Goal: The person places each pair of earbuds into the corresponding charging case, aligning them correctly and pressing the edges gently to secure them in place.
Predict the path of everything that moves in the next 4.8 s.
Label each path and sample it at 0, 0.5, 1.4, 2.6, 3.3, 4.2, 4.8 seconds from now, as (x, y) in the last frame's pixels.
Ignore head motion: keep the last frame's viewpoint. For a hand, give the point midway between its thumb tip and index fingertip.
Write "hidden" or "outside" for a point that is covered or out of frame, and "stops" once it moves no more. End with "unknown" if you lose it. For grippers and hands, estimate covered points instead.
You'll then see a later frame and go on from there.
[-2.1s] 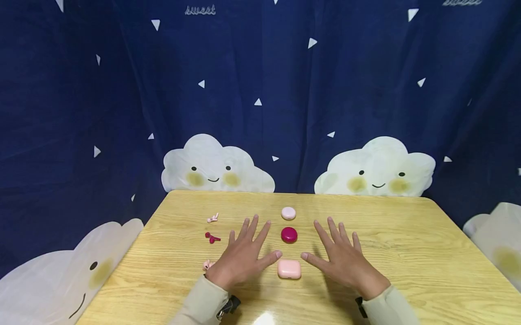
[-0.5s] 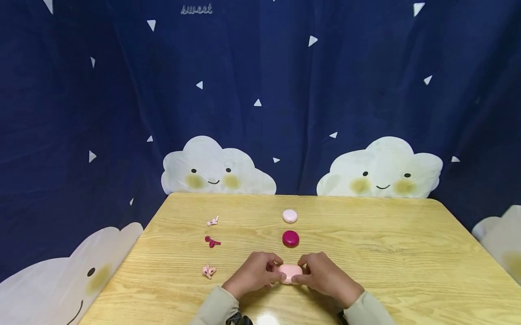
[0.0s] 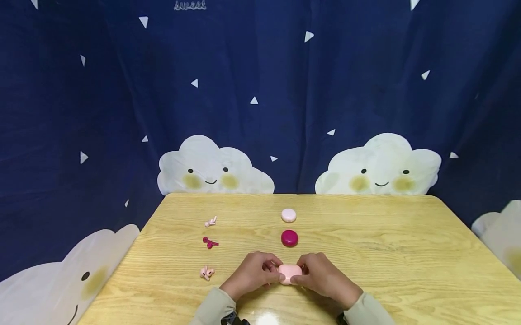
pink rectangular charging case: (290, 274) (288, 269) (286, 265) (286, 255) stops
left hand: (286, 271) (284, 267) (283, 262) (282, 250) stops
right hand: (296, 277) (295, 269) (293, 266) (293, 252) (294, 253) (294, 250) (294, 247)

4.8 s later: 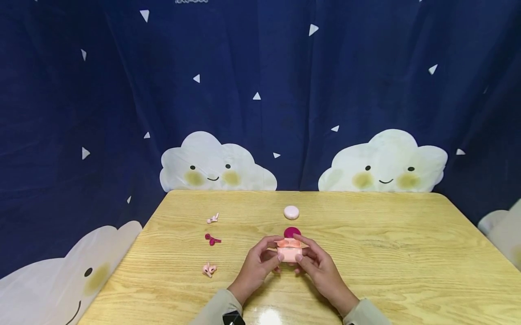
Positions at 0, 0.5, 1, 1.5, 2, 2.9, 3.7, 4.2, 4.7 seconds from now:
pink earbud: (206, 269) (206, 269) (206, 269) (206, 269) (206, 269) (206, 269) (208, 269) (208, 267) (214, 254)
left hand: (286, 247) (285, 245) (284, 245) (276, 240) (244, 246) (210, 261) (211, 271) (209, 268) (217, 257)
right hand: (297, 245) (299, 245) (295, 256) stops

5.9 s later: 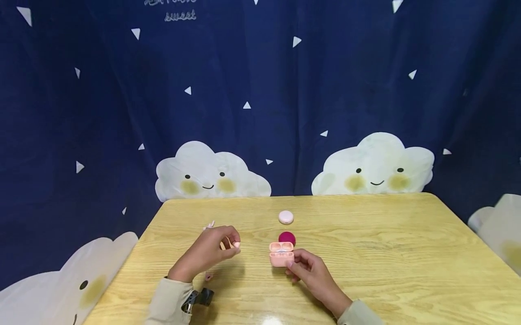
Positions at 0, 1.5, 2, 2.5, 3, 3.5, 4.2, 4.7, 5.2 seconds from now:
pink earbud: (236, 245) (274, 242) (280, 243) (284, 248) (287, 250) stops
left hand: (241, 247) (280, 244) (285, 244) (288, 248) (289, 250) stops

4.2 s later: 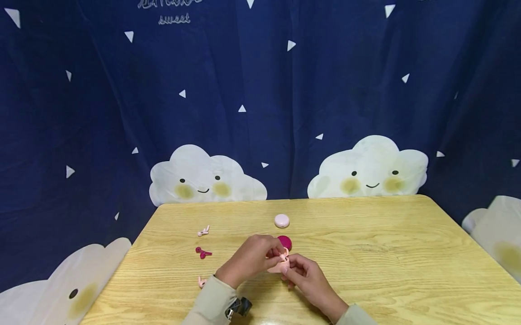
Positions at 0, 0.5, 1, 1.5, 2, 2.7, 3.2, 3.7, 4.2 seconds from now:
pink earbud: (282, 256) (283, 257) (283, 258) (282, 258) (273, 250) (272, 237) (269, 237) (273, 247) (272, 253)
left hand: (285, 256) (285, 257) (286, 257) (285, 257) (277, 251) (275, 240) (275, 241) (276, 248) (274, 253)

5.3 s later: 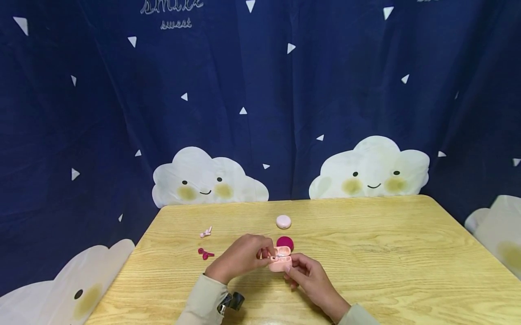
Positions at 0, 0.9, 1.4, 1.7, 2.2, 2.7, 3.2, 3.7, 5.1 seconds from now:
pink earbud: (204, 283) (204, 283) (204, 283) (204, 283) (204, 283) (204, 283) (207, 282) (209, 282) (247, 244)
left hand: (273, 259) (274, 260) (275, 257) (272, 253) (244, 250) (215, 266) (209, 280) (209, 282) (256, 246)

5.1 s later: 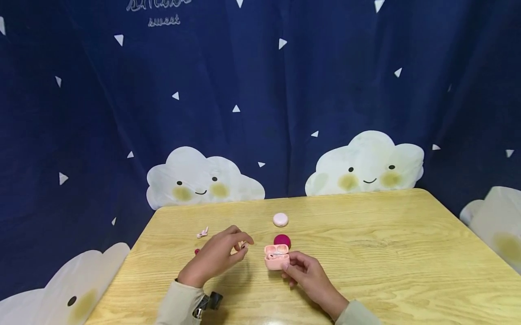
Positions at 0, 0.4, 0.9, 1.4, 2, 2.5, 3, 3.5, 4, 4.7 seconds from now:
pink earbud: (243, 245) (256, 233) (267, 232) (265, 232) (270, 234) (274, 235) (277, 241) (281, 248) (282, 253) (283, 255)
left hand: (252, 246) (266, 235) (275, 236) (273, 235) (278, 238) (280, 235) (281, 240) (284, 249) (286, 253) (285, 255)

